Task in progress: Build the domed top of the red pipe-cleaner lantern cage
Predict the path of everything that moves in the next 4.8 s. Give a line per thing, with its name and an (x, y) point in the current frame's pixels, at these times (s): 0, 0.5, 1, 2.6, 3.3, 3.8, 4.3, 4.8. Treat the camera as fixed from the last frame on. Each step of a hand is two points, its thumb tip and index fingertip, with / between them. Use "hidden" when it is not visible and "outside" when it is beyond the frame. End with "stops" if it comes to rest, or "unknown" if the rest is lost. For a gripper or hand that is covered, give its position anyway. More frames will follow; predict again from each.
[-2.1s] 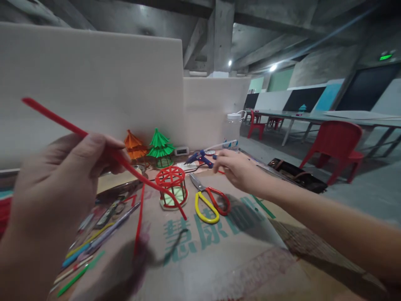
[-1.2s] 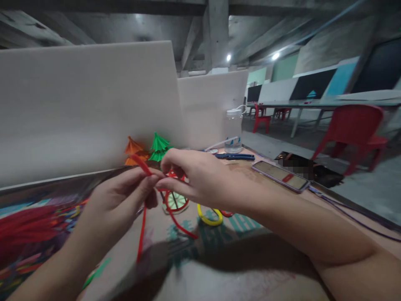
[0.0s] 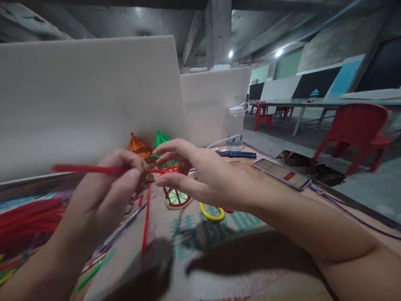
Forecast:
long red pipe cleaner: (147, 171) (207, 130) (194, 138) (205, 132) (205, 146) (200, 158) (198, 136) (219, 225)
blue hot glue gun: (202, 155) (202, 155) (202, 155) (202, 155) (202, 155) (202, 155) (205, 153) (207, 132)
left hand: (142, 171)/(143, 181) (103, 145)/(105, 158) (148, 163)/(154, 152) (123, 160)/(123, 166) (147, 163)/(150, 165) (156, 172)/(156, 169) (159, 169)/(159, 178) unknown
right hand: (153, 187)/(151, 166) (195, 135)/(193, 140) (196, 139)/(189, 141) (214, 132)/(205, 132) (210, 138)/(211, 143) (207, 163)/(209, 156) (210, 160)/(209, 156) (201, 143)/(201, 141)

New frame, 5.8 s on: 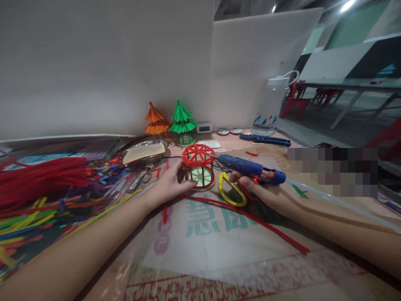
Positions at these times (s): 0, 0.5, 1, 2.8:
red pipe-cleaner lantern cage: (199, 166) (196, 159) hidden (195, 159)
blue hot glue gun: (249, 170) (243, 182) hidden (244, 178)
left hand: (197, 181)/(195, 161) (192, 174)/(186, 152) unknown
right hand: (238, 177)/(235, 179) (229, 191)/(234, 187) unknown

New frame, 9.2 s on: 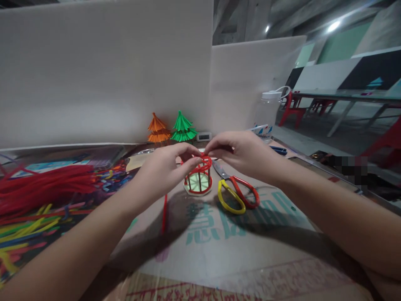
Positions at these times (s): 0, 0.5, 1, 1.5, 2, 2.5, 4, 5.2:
long red pipe cleaner: (203, 155) (201, 154) (200, 156) (198, 161) (199, 165) (199, 165) (200, 171) (207, 170)
left hand: (201, 158)/(200, 159) (199, 157)/(197, 163) (192, 155)/(190, 161) (197, 163)/(196, 169) (197, 165)/(194, 171) (197, 166)/(193, 173) (197, 165)/(196, 172) (203, 168)/(193, 176)
right hand: (211, 152)/(205, 156) (211, 151)/(203, 153) (210, 155)/(205, 158) (210, 156)/(204, 161) (210, 162)/(204, 166) (209, 163)/(203, 166) (209, 165)/(204, 171) (216, 164)/(211, 169)

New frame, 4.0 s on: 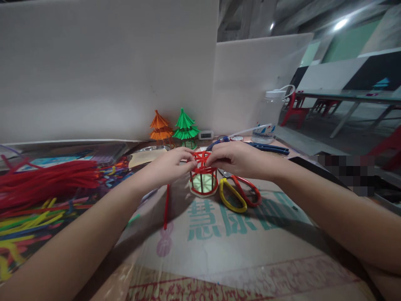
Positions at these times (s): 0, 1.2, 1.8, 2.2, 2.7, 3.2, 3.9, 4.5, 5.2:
long red pipe cleaner: (202, 169) (209, 168) (209, 169) (209, 171) (211, 172) (214, 165) (249, 164) (251, 176) (255, 181)
red pipe-cleaner lantern cage: (203, 174) (203, 174) (203, 174) (203, 174) (203, 174) (208, 172) (211, 172) stops
left hand: (200, 163)/(198, 170) (205, 166)/(195, 174) (200, 164)/(198, 162) (202, 164)/(206, 176) (205, 168)/(204, 177) (200, 162)/(199, 160) (207, 171)/(203, 164) stops
right hand: (212, 163)/(206, 169) (219, 162)/(214, 167) (219, 164)/(214, 170) (220, 165)/(215, 172) (222, 167)/(216, 173) (222, 162)/(215, 167) (218, 179)/(227, 188) (216, 177)/(211, 179) (216, 177)/(211, 179)

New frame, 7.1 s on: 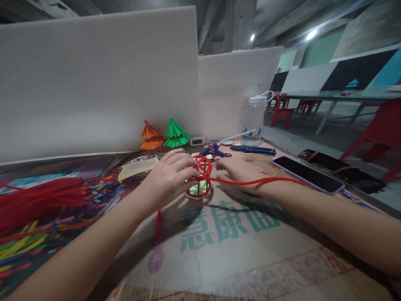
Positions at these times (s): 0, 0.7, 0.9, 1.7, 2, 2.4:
long red pipe cleaner: (252, 182) (237, 183) (240, 179) (272, 153) (272, 164) (272, 177)
left hand: (201, 180)/(199, 177) (189, 178)/(187, 169) (191, 176)/(188, 169) (192, 176)/(188, 175) (189, 167)/(191, 168) (191, 172)/(194, 182)
right hand: (219, 176)/(217, 173) (204, 187)/(199, 187) (206, 186)/(197, 186) (215, 165)/(217, 169) (213, 170)/(213, 172) (210, 176)/(210, 175)

